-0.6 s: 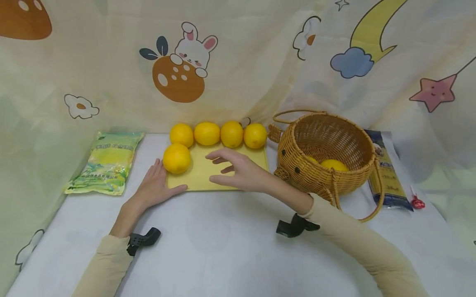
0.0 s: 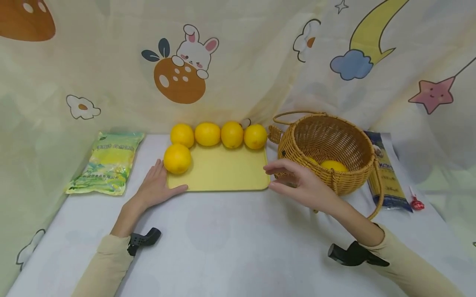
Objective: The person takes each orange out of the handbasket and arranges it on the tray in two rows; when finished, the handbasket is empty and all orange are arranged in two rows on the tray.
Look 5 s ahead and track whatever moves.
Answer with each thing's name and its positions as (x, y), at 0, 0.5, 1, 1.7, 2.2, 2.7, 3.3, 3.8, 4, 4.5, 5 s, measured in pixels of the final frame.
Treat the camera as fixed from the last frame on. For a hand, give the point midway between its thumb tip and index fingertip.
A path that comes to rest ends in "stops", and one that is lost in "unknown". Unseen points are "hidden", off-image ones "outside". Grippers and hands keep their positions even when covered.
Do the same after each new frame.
orange: hidden hidden hidden hidden hidden hidden hidden hidden (314, 158) (329, 134) (290, 107)
right hand: (269, 179) (294, 162) (312, 124) (306, 140) (300, 152) (294, 159) (293, 166) unknown

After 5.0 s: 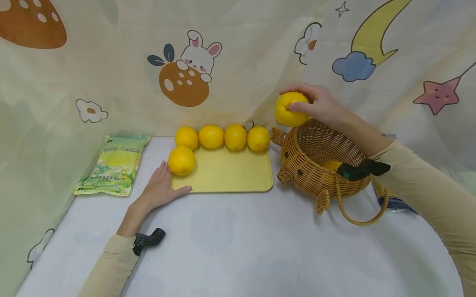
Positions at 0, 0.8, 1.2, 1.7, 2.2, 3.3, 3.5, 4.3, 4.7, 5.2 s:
orange: (292, 109) (199, 140) (204, 151) (206, 157) stops
right hand: (285, 98) (194, 143) (199, 153) (203, 159) (198, 172) (297, 147) (307, 133) (317, 162) (322, 168) (322, 174)

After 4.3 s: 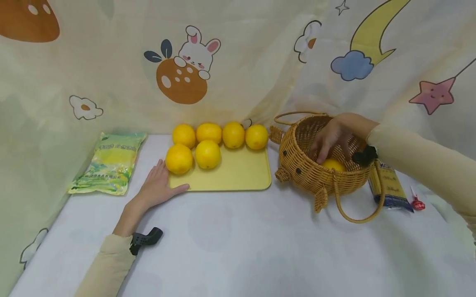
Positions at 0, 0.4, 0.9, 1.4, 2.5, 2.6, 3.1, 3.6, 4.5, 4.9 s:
orange: (332, 167) (332, 167) (334, 167) (337, 167) (322, 115) (320, 113) (295, 122) (235, 149) (225, 129) (233, 129)
right hand: (316, 161) (321, 166) (320, 173) (323, 171) (329, 101) (326, 100) (307, 109) (238, 140) (229, 122) (235, 122)

